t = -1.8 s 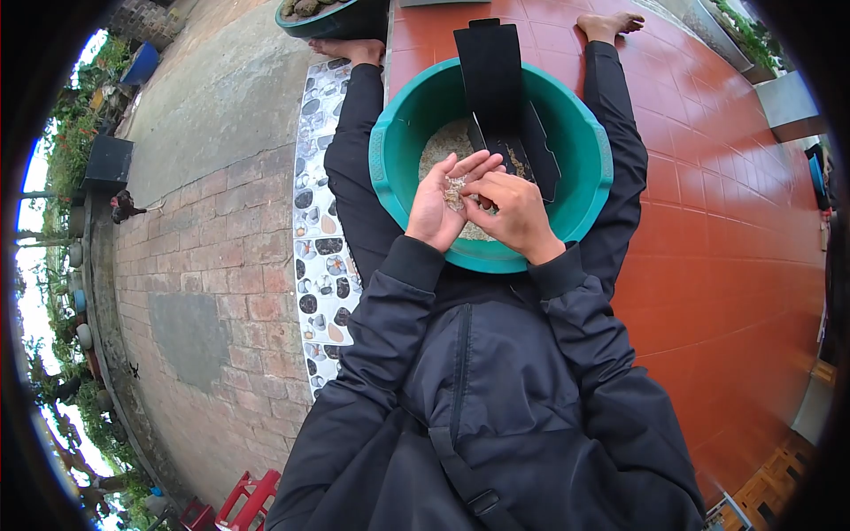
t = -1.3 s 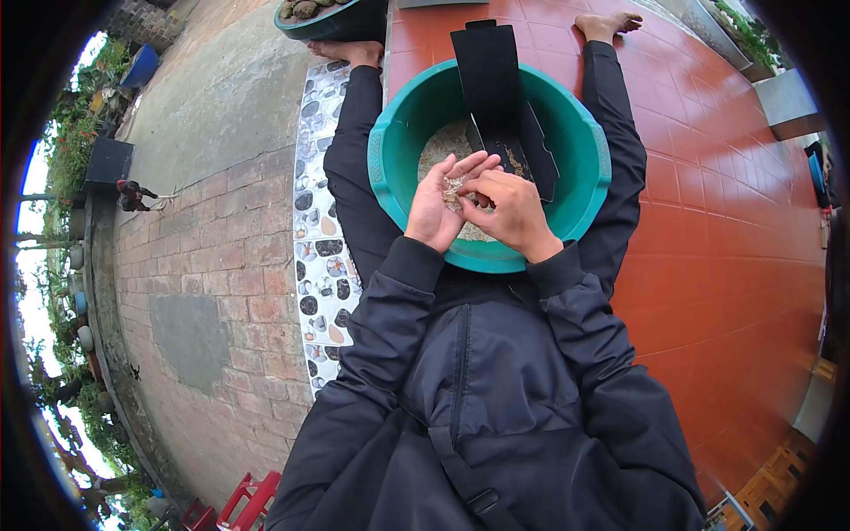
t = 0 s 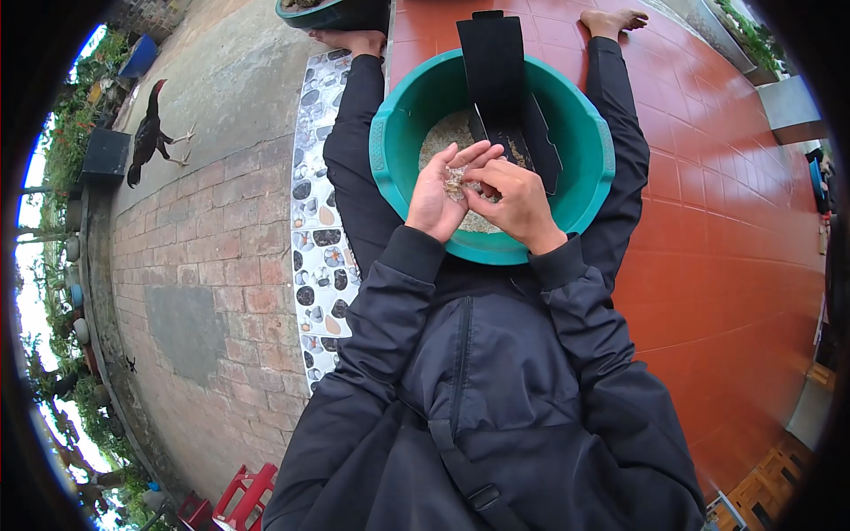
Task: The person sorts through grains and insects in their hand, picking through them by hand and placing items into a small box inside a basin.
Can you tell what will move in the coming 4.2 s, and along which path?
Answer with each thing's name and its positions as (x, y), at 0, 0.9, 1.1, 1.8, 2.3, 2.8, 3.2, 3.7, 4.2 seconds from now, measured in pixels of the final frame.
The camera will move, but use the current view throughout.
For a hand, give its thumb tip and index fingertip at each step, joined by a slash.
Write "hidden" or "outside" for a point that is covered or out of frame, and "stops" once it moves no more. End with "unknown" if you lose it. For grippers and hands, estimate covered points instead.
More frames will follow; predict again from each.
right hand: (469, 192)/(469, 180) (472, 189)/(470, 176) (481, 178)/(479, 170) (567, 133)/(556, 129) (548, 135)/(550, 140) (467, 200)/(468, 189) stops

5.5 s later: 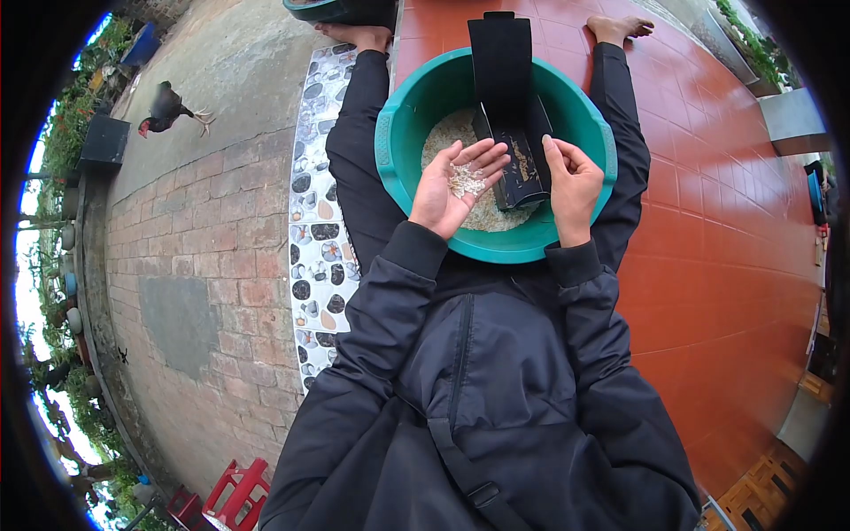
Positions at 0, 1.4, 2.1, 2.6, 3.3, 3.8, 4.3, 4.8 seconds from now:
right hand: (546, 141)/(545, 142) (467, 199)/(467, 186) (473, 196)/(471, 183) (522, 165)/(523, 160) (486, 191)/(486, 181) (468, 196)/(464, 180) (468, 195)/(464, 182) (504, 171)/(502, 165)

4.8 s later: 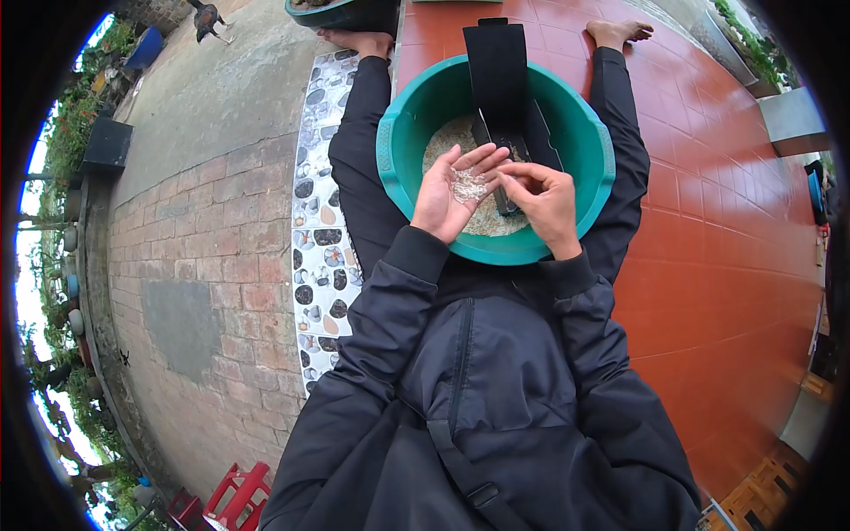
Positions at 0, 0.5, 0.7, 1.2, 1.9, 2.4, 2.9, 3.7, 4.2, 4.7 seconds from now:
right hand: (504, 177)/(502, 171) (550, 151)/(544, 148) (534, 160)/(533, 157) (461, 197)/(459, 186) (473, 193)/(472, 183) (470, 191)/(468, 179) (479, 187)/(478, 175) (477, 193)/(473, 180) stops

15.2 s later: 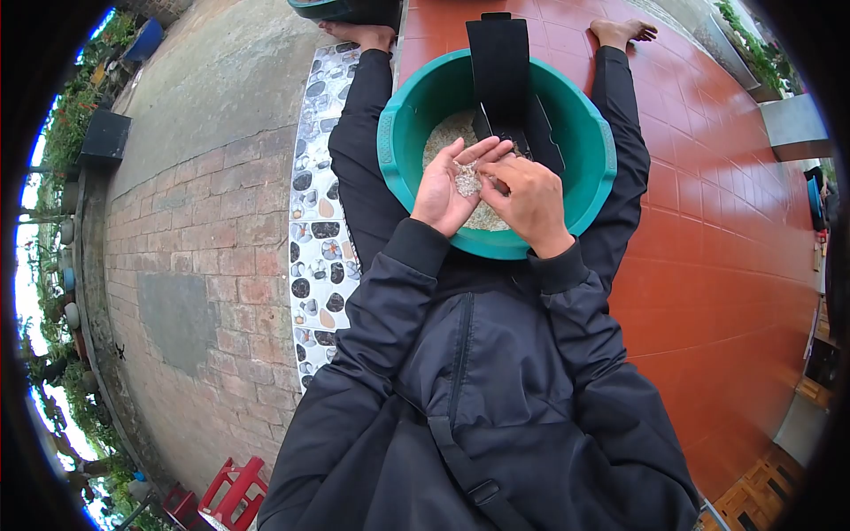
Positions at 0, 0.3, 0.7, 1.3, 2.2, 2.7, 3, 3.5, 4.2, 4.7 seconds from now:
right hand: (487, 181)/(485, 170) (489, 183)/(486, 172) (491, 182)/(488, 171) (490, 183)/(490, 177) (485, 180)/(484, 170) (486, 182)/(484, 169) (504, 168)/(499, 162) (512, 167)/(515, 160) (490, 176)/(492, 167) (492, 188)/(489, 178)

